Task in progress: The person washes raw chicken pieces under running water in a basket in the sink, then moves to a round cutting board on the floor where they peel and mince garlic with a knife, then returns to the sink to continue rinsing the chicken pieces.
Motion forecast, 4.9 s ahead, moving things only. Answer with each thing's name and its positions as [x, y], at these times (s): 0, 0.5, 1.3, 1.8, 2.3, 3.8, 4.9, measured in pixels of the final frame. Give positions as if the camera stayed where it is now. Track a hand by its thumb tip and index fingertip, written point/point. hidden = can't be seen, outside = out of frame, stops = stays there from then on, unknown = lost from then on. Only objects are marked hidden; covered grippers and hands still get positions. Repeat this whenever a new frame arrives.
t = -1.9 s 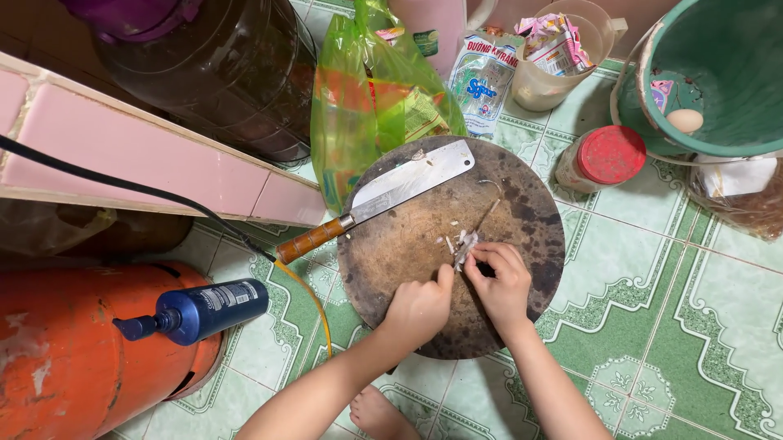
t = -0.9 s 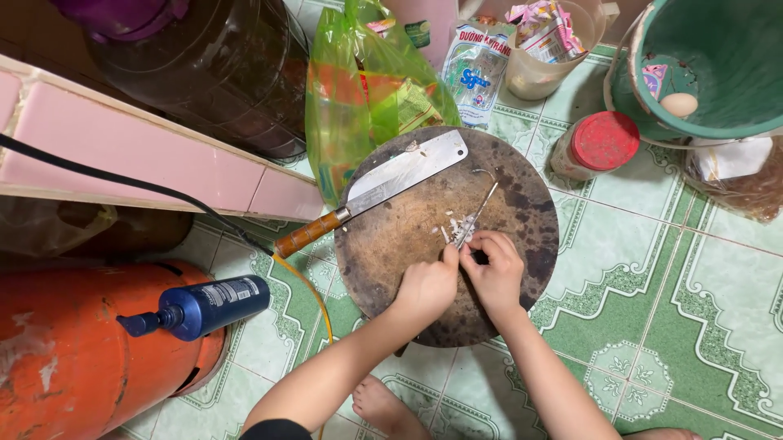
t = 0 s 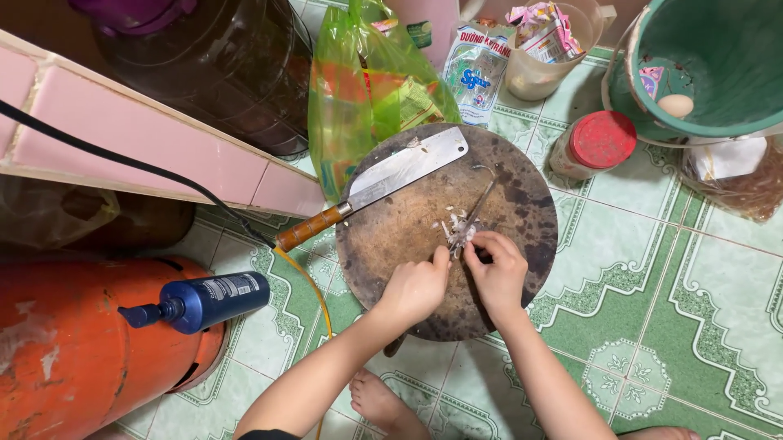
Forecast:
narrow knife with dark wooden handle: [454, 249] [460, 251] [461, 252] [465, 260] [469, 267] [439, 233] [435, 232]
left hand: [448, 267]/[437, 263] [448, 270]/[442, 264] [454, 272]/[446, 267] [451, 285]/[451, 278] [458, 283]/[449, 278] [420, 243]/[432, 231] [414, 241]/[427, 228]
right hand: [469, 245]/[475, 241] [474, 246]/[479, 241] [477, 251]/[482, 247] [475, 251]/[482, 249] [533, 243]/[535, 231] [494, 275]/[496, 233] [494, 267]/[497, 226]

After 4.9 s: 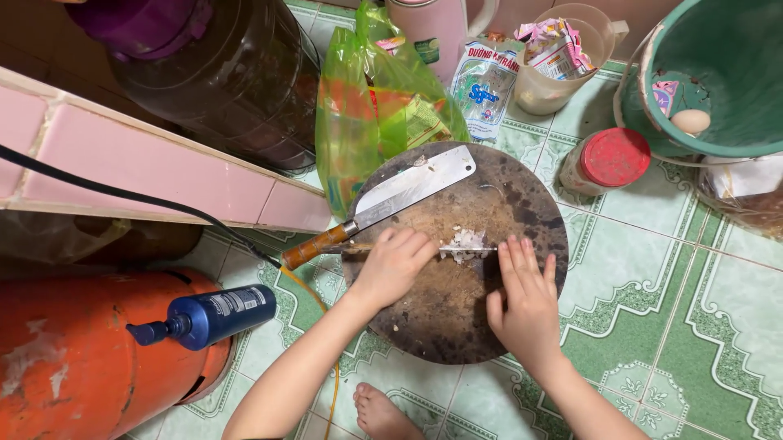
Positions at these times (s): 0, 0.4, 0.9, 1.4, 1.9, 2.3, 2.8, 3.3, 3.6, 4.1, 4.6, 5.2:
wide cleaver with orange wooden handle: [388, 203] [388, 203] [388, 203] [388, 203] [388, 203] [388, 203] [388, 203] [388, 203] [388, 203] [388, 203] [387, 206] [377, 215]
narrow knife with dark wooden handle: [442, 248] [441, 233] [446, 256] [447, 258] [449, 268] [437, 262] [435, 285] [408, 290] [415, 289] [449, 280] [545, 286] [534, 285]
left hand: [420, 257]/[434, 244] [425, 243]/[436, 231] [429, 272]/[437, 250] [433, 277]/[442, 254] [437, 285]/[447, 264] [432, 264]/[432, 256] [430, 281]/[429, 277] [401, 287]/[400, 283] [409, 290]/[406, 285] [452, 286]/[448, 275] [340, 255]/[356, 216] [354, 252]/[354, 232]
right hand: [503, 286]/[506, 244] [506, 259]/[495, 222] [509, 271]/[481, 246] [518, 286]/[461, 254] [502, 301]/[448, 252] [468, 313]/[473, 236] [441, 299]/[458, 244] [469, 263]/[474, 232] [476, 258]/[484, 251] [452, 340]/[458, 287] [533, 315]/[554, 282] [532, 310]/[542, 283]

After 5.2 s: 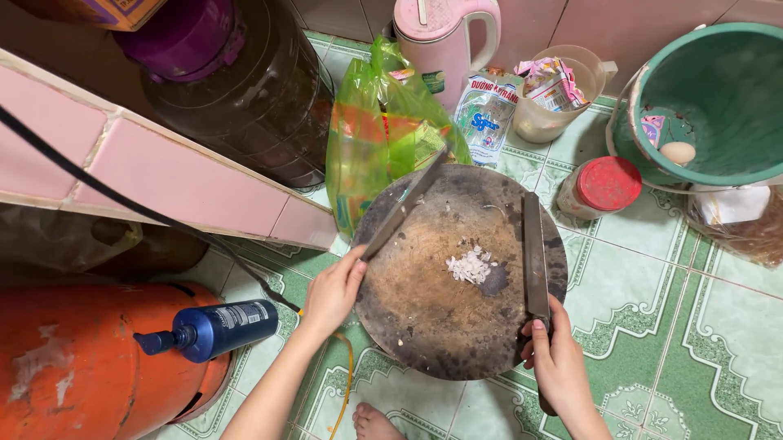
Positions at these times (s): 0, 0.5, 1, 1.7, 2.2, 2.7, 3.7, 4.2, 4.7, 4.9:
wide cleaver with orange wooden handle: [384, 230] [408, 258] [413, 310] [454, 313] [457, 310] [450, 308] [394, 280] hidden hidden hidden
narrow knife with dark wooden handle: [537, 299] [523, 310] [500, 314] [487, 315] [484, 316] [492, 318] [524, 285] [386, 360] outside hidden
pile of minced garlic: [470, 265] [470, 265] [470, 265] [474, 262] [472, 260] [463, 258] [400, 182] hidden hidden hidden
left hand: [363, 263]/[362, 244] [392, 304]/[388, 272] [409, 355]/[388, 318] [449, 363]/[429, 317] [450, 362]/[431, 313] [444, 361]/[428, 312] [377, 379]/[364, 283] unknown
right hand: [535, 323]/[544, 297] [518, 338]/[542, 302] [484, 350]/[513, 315] [476, 353]/[503, 316] [471, 359]/[494, 312] [481, 357]/[504, 315] [511, 327]/[530, 288] unknown

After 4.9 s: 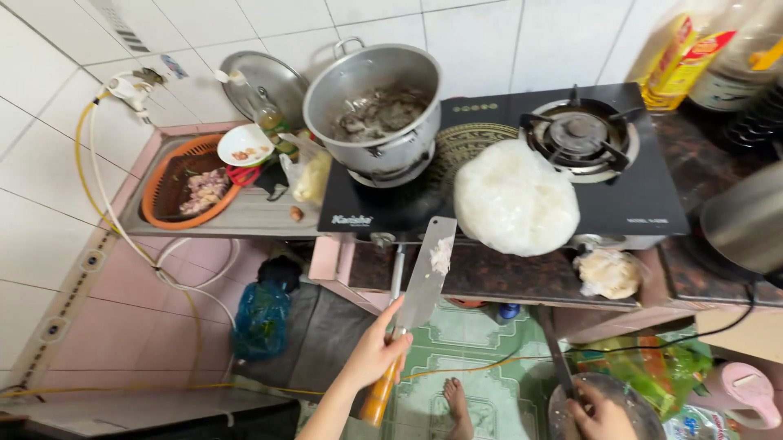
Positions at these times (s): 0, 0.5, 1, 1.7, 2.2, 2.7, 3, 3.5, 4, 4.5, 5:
wide cleaver with orange wooden handle: [415, 304] [419, 238] [421, 229] [429, 224] [427, 229] [432, 223] [442, 211] [447, 213] [447, 213] [447, 213] hidden
narrow knife with dark wooden handle: [564, 376] [564, 366] [554, 330] [549, 294] [525, 290] [499, 276] [499, 276] [499, 276] hidden hidden hidden
pile of minced garlic: [440, 255] [437, 201] [439, 192] [435, 183] [426, 180] [431, 172] [440, 163] [432, 152] hidden hidden hidden
left hand: [412, 341]/[405, 300] [406, 259]/[407, 230] [406, 247]/[399, 228] [411, 239]/[402, 230] [404, 251]/[401, 227] [407, 238]/[406, 222] [415, 224]/[415, 211] [380, 222]/[375, 205] [278, 323]/[276, 323] [262, 335]/[259, 332] [143, 208]/[146, 206]
right hand: [570, 404]/[578, 383] [569, 403]/[577, 375] [553, 348]/[557, 322] [541, 302]/[554, 292] [517, 290]/[533, 286] [465, 284]/[476, 269] [450, 279]/[452, 271] [430, 278]/[427, 280] [436, 323]/[443, 321] [329, 309]/[334, 302] [234, 254]/[239, 249]

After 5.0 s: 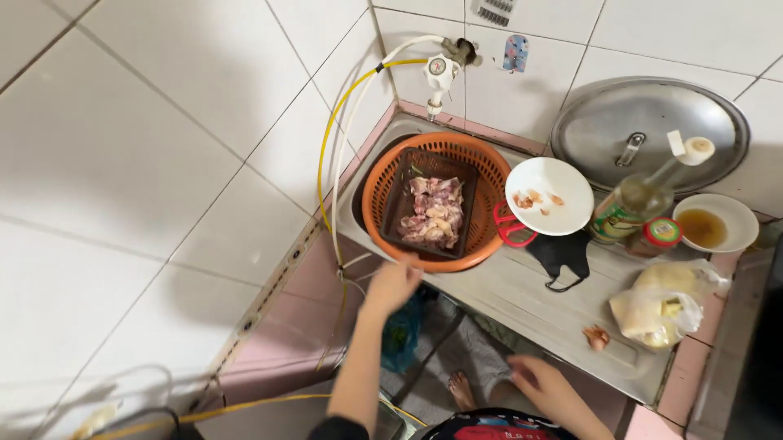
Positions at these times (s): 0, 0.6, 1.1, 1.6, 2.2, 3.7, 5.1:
dark rectangular plastic basket: [429, 203] [426, 205] [429, 204] [421, 198] [392, 167] [427, 196] [421, 195]
raw chicken pieces: [432, 213] [432, 213] [432, 214] [428, 204] [400, 174] [422, 196] [410, 172]
white star-shaped tap knob: [438, 67] [434, 71] [440, 87] stops
left hand: [422, 270]/[418, 260] [446, 89]/[448, 74] [397, 158]/[388, 147] [390, 193]/[385, 189] [375, 189]/[369, 183] [409, 225]/[400, 232] [392, 210]/[391, 206]
right hand: [514, 376]/[511, 361] [460, 218]/[469, 214] [460, 241]/[463, 241] [464, 215]/[460, 212] [433, 179]/[443, 160] [413, 165]/[414, 164] [425, 150]/[426, 147]

